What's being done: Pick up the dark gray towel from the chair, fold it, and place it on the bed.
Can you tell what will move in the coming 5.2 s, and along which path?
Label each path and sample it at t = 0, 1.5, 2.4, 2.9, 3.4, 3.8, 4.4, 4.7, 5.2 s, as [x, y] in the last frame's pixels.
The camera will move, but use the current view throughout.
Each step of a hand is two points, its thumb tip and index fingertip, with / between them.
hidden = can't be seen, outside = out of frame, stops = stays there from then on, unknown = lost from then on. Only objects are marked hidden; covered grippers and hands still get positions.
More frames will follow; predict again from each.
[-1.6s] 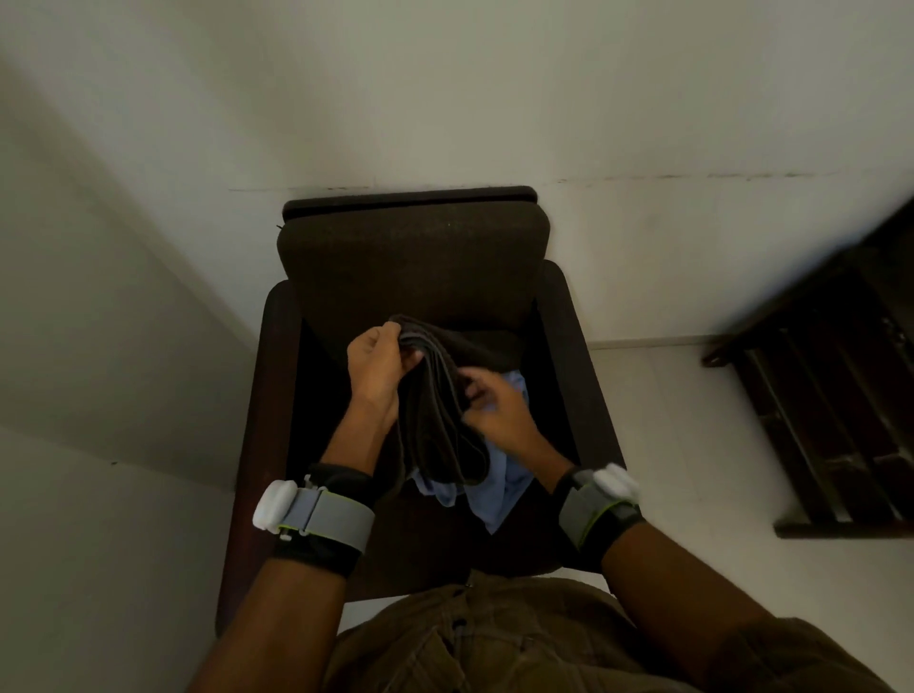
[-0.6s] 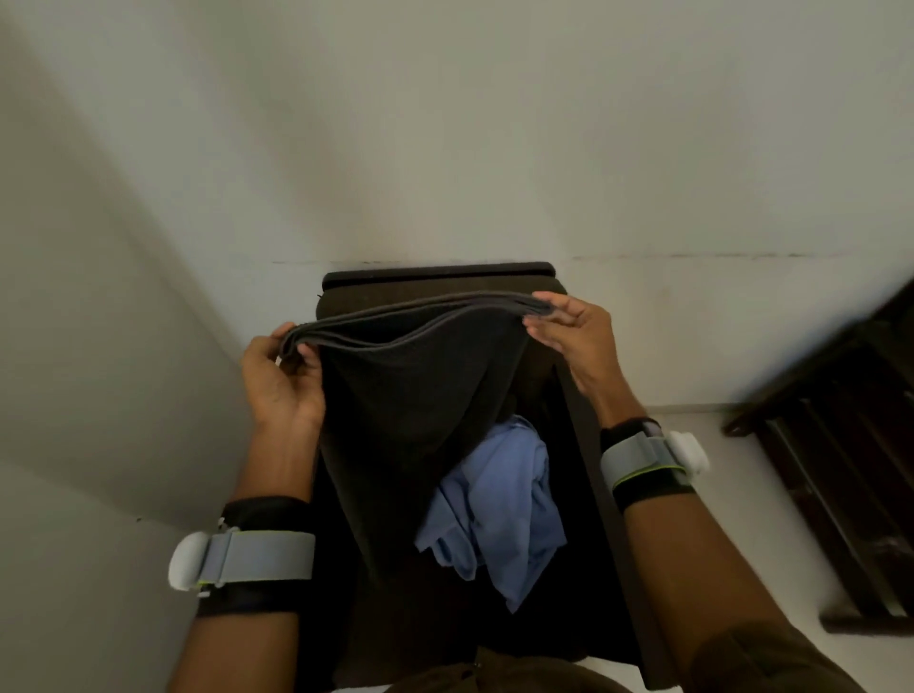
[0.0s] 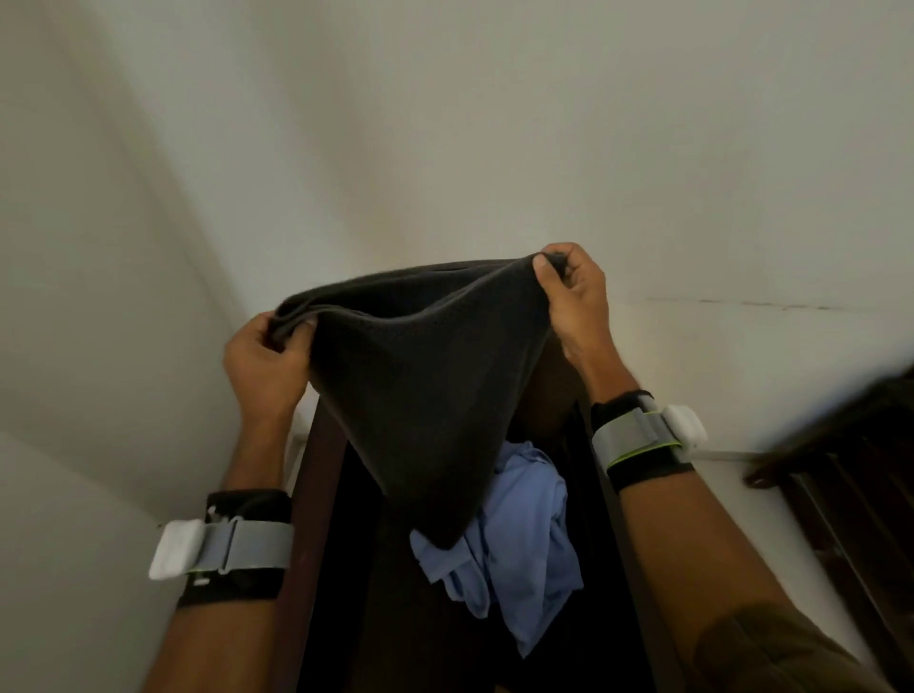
dark gray towel: [424, 379] outside outside hidden hidden outside outside outside outside
right hand: [538, 261]/[536, 257] [814, 606]/[817, 625] unknown

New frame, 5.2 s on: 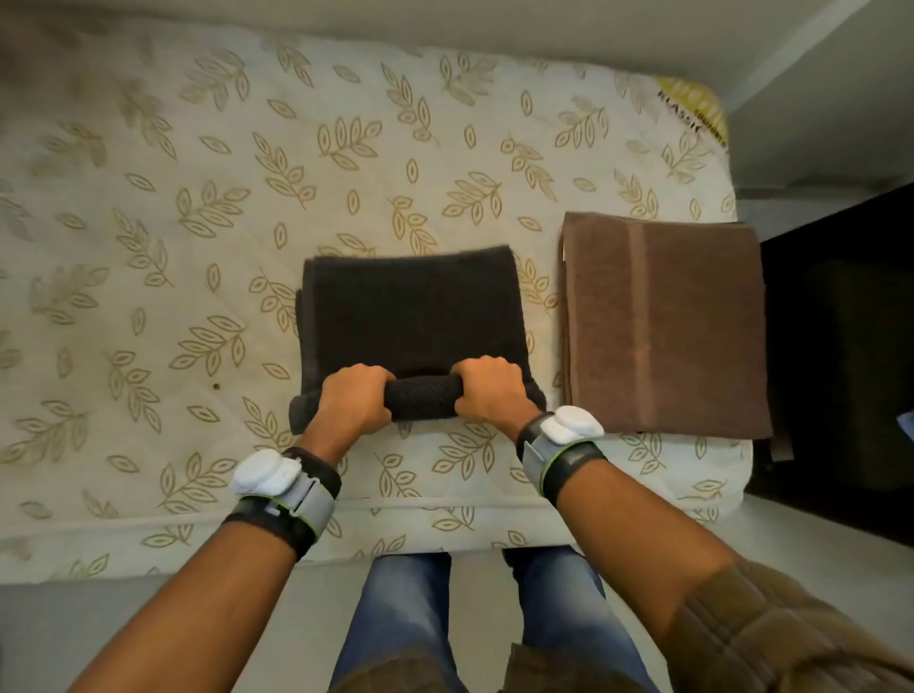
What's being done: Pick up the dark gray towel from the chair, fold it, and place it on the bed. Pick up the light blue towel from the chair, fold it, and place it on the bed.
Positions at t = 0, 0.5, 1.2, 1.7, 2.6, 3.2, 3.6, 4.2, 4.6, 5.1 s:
dark gray towel: [413, 332] [429, 367] [586, 288] [568, 319] [478, 274] [478, 274] hidden hidden hidden hidden
light blue towel: [905, 424] [905, 424] [905, 424] [905, 424] [905, 424] [905, 424] outside outside outside outside
left hand: [387, 409]/[394, 392] [453, 334]/[490, 313] [692, 380]/[703, 332] [692, 391]/[665, 396] outside outside outside outside outside outside
right hand: [460, 402]/[450, 380] [646, 361]/[628, 353] [818, 368]/[806, 335] [727, 413]/[728, 402] outside outside outside outside outside outside

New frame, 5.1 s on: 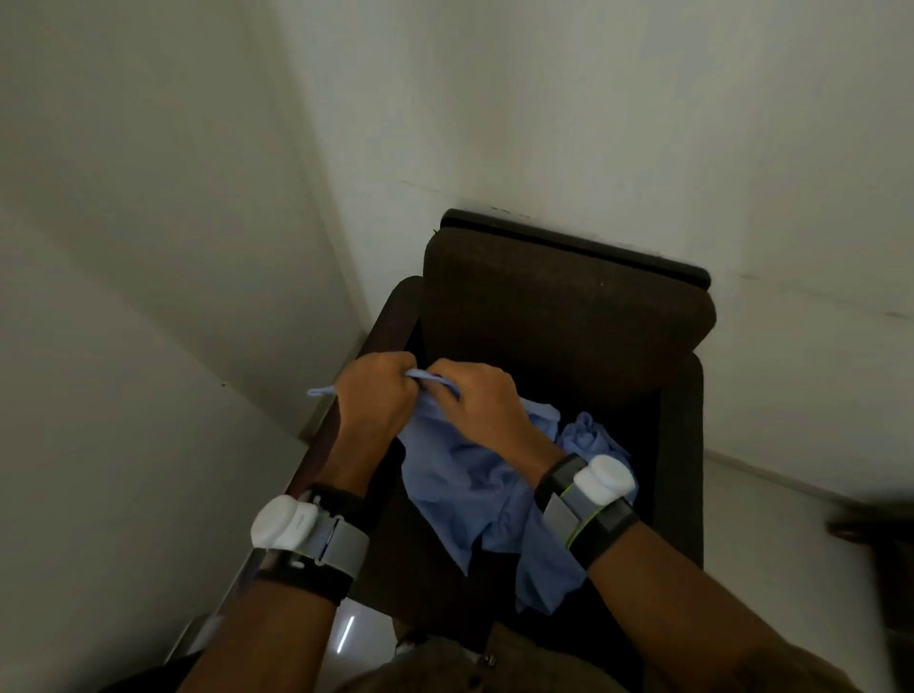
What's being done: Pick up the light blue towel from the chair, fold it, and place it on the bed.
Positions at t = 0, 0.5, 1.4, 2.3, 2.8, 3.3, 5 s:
light blue towel: [464, 472] [437, 440] [467, 391] [497, 422] [495, 407] [482, 451] [441, 545]
left hand: [401, 370]/[406, 382] [348, 308]/[356, 312] [321, 232]/[314, 242] [426, 296]/[428, 326] [370, 285]/[364, 303] [455, 367]/[438, 409] [466, 367]/[444, 404]
right hand: [430, 375]/[434, 387] [517, 381]/[509, 380] [592, 383]/[587, 379] [536, 352]/[530, 345] [622, 382]/[620, 390] [542, 349]/[533, 336] [426, 439]/[423, 435]

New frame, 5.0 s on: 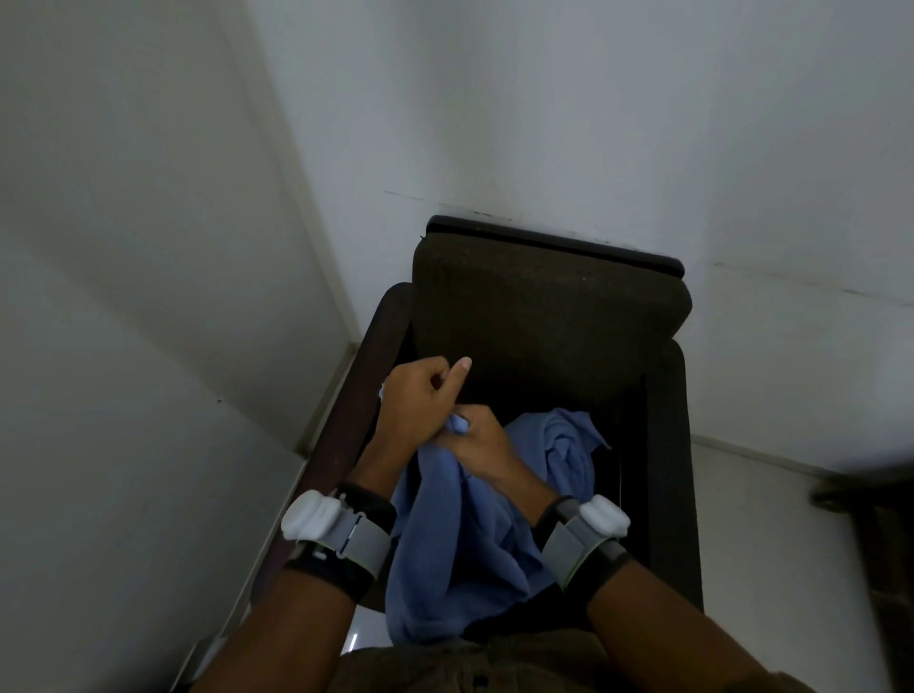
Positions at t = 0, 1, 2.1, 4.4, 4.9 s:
light blue towel: [450, 536] [439, 509] [443, 507] hidden [476, 403]
left hand: [464, 361]/[446, 397] [391, 380]/[399, 384] [425, 370]/[452, 390] unknown
right hand: [430, 434]/[426, 430] [431, 451]/[433, 442] [445, 399]/[439, 376] unknown

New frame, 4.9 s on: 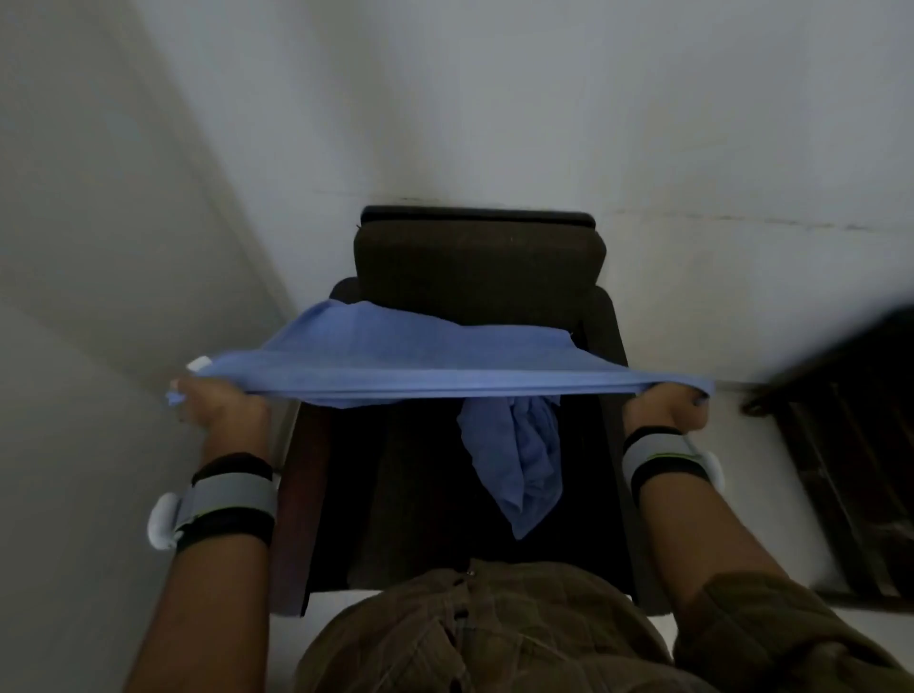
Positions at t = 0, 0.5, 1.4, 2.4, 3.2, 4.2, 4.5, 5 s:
light blue towel: [436, 357] [470, 415] [469, 411] [468, 328] [512, 297] outside hidden hidden
right hand: [699, 395]/[684, 387] [498, 317]/[488, 321] [451, 334]/[440, 317] [592, 339]/[575, 343] [610, 168]/[620, 177] outside unknown

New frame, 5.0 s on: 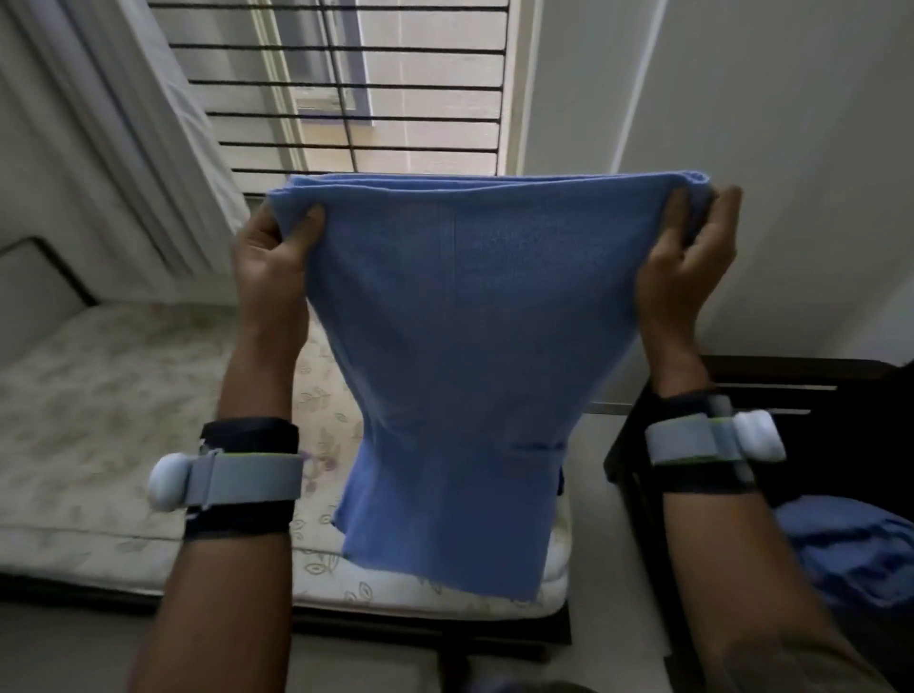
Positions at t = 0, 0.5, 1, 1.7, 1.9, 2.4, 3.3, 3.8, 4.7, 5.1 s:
light blue towel: [464, 364] [324, 293] [272, 218] [244, 317] [271, 395] [304, 417] [311, 420] [294, 405] [482, 396] [492, 414]
left hand: [323, 209]/[327, 204] [198, 176]/[198, 179] [179, 156]/[179, 154] [152, 325]/[174, 330] [187, 450]/[197, 437] [249, 384]/[251, 386] [289, 468]/[296, 465] [259, 385]/[261, 382] [440, 446]/[451, 430] [466, 460]/[456, 463]
right hand: [689, 191]/[679, 211] [425, 167]/[420, 175] [349, 145]/[345, 149] [325, 298]/[331, 302] [344, 401]/[352, 413] [362, 361]/[360, 365] [348, 456]/[347, 451] [344, 392]/[342, 389] [524, 447]/[522, 434] [528, 489]/[525, 473]

